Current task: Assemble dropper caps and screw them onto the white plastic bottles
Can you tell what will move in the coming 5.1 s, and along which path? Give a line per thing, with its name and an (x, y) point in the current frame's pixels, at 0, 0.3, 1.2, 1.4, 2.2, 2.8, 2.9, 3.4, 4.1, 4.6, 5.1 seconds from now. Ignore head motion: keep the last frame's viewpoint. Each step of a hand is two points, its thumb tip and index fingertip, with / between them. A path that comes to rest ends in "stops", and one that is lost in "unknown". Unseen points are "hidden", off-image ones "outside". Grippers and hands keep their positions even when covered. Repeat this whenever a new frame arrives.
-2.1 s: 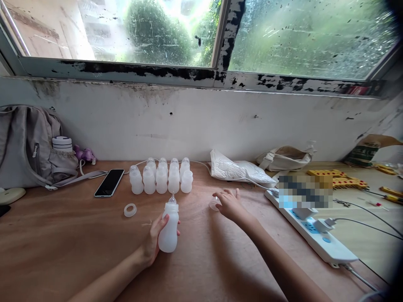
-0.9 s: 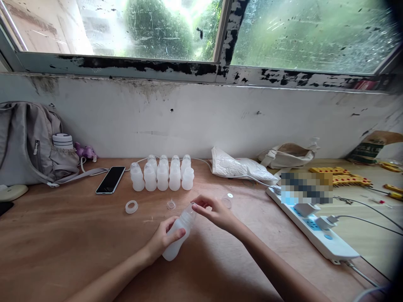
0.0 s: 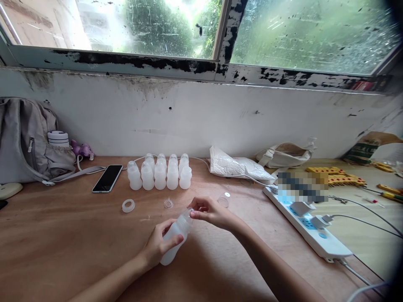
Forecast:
white plastic bottle: (174, 240) (174, 241) (168, 227) (170, 225) (197, 170) stops
clear plastic cap: (188, 215) (189, 216) (164, 200) (168, 201) (199, 159) (196, 157) stops
white screw collar ring: (128, 206) (128, 206) (128, 206) (128, 206) (128, 206) (128, 206) (128, 206) (135, 204) (172, 204) stops
clear dropper tip: (168, 203) (168, 203) (168, 203) (168, 203) (168, 203) (168, 203) (168, 203) (178, 201) (178, 204) (173, 204) (174, 204)
right hand: (190, 215)/(191, 214) (188, 216)/(191, 215) (169, 235)/(172, 223) (169, 231)/(173, 221) (196, 175)/(200, 166) (198, 182)/(198, 173) (190, 191)/(187, 186) (178, 205)/(176, 199) (183, 211)/(174, 197) (177, 203)/(175, 200) (178, 205)/(178, 203)

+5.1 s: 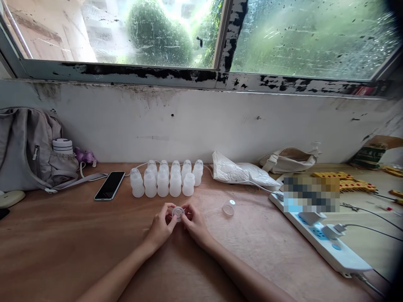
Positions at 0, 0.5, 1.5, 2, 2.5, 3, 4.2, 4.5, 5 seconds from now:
white screw collar ring: (178, 213) (177, 215) (177, 219) (176, 220) (177, 212) (178, 215) (169, 213) (170, 215) (166, 210)
clear dropper tip: (178, 213) (177, 215) (177, 218) (176, 219) (177, 212) (178, 215) (171, 215) (172, 217) (169, 212)
clear plastic cap: (229, 208) (229, 208) (229, 208) (229, 208) (229, 208) (229, 208) (229, 208) (229, 208) (209, 204)
left hand: (177, 215)/(177, 208) (176, 218)/(178, 211) (175, 215)/(176, 218) (176, 215)/(176, 217) (176, 215)/(177, 209) (175, 216)/(175, 215) (171, 208)/(174, 212) (170, 207)/(172, 218) (165, 203)/(170, 205)
right hand: (181, 213)/(181, 212) (180, 216)/(181, 215) (179, 213)/(180, 218) (178, 215)/(178, 217) (179, 215)/(180, 211) (178, 218)/(179, 215) (176, 216)/(178, 220) (175, 221)/(177, 230) (221, 200)/(214, 192)

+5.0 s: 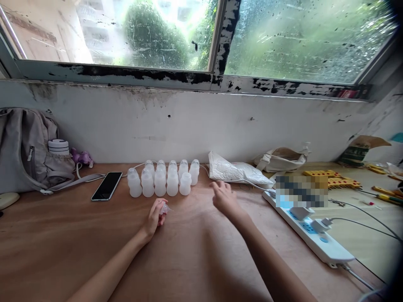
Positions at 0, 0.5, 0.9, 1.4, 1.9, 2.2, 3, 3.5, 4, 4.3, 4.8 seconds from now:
white plastic bottle: (185, 185) (185, 185) (185, 185) (185, 185) (186, 183) (179, 199) (177, 211) stops
clear plastic cap: (206, 203) (186, 198) (193, 201) (200, 204) (207, 207) stops
left hand: (162, 202)/(168, 204) (159, 200)/(165, 204) (161, 201)/(165, 203) (170, 210)/(164, 201) (170, 208)/(167, 203) (160, 199)/(164, 202) stops
right hand: (216, 198)/(210, 190) (192, 204)/(190, 197) (207, 206)/(200, 199) (192, 189)/(196, 175) (183, 188)/(189, 181) (178, 206)/(181, 196) (179, 219)/(178, 203) (181, 218)/(179, 202) (178, 221)/(179, 207) (178, 222)/(180, 208) (183, 219)/(177, 209)

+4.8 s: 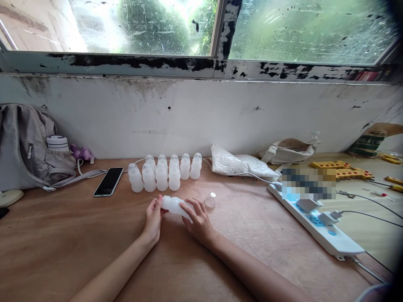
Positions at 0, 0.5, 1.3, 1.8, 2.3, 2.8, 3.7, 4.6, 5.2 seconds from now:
white plastic bottle: (178, 207) (180, 209) (180, 208) (174, 221) (182, 253) (188, 246) (168, 206) (166, 201) (162, 215)
white screw collar ring: (166, 202) (168, 200) (167, 201) (161, 206) (162, 226) (167, 229) (184, 198) (186, 197) (191, 209)
clear dropper tip: hidden hidden hidden (155, 200) (157, 218) (162, 224) (189, 197) (194, 196) (202, 209)
clear plastic cap: (210, 201) (210, 201) (210, 201) (210, 201) (210, 201) (210, 201) (210, 200) (197, 196) (205, 209)
left hand: (162, 196)/(165, 200) (165, 194)/(170, 193) (168, 197)/(167, 192) (170, 198)/(169, 199) (180, 228)/(175, 228) (184, 232)/(181, 206) (176, 205)/(170, 197) (171, 202)/(168, 194) (168, 222)/(161, 207)
right hand: (186, 213)/(179, 204) (180, 215)/(182, 206) (182, 211)/(180, 202) (172, 229)/(172, 217) (185, 238)/(169, 261) (184, 227)/(172, 239) (212, 200)/(208, 192) (199, 193)/(194, 194) (205, 212)/(208, 209)

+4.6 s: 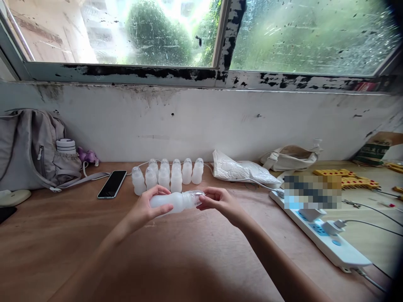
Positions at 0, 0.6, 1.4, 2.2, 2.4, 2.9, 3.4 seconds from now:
white plastic bottle: (168, 204) (165, 216) (189, 219) (189, 185) stops
white screw collar ring: (188, 200) (193, 212) (190, 211) (191, 175) stops
clear dropper tip: (196, 200) (203, 212) hidden hidden hidden hidden hidden
clear plastic cap: (198, 200) (207, 212) (191, 206) (191, 172) stops
left hand: (173, 205)/(170, 197) (171, 224)/(164, 209) (193, 226)/(193, 212) (161, 219)/(167, 208) (149, 218)/(155, 209) (119, 194)/(116, 185) (169, 218)/(172, 210)
right hand: (200, 197)/(196, 198) (206, 215)/(209, 213) (193, 213)/(189, 198) (188, 193)/(192, 187) (186, 190)/(191, 184) (196, 195)/(196, 192) (197, 196)/(197, 193)

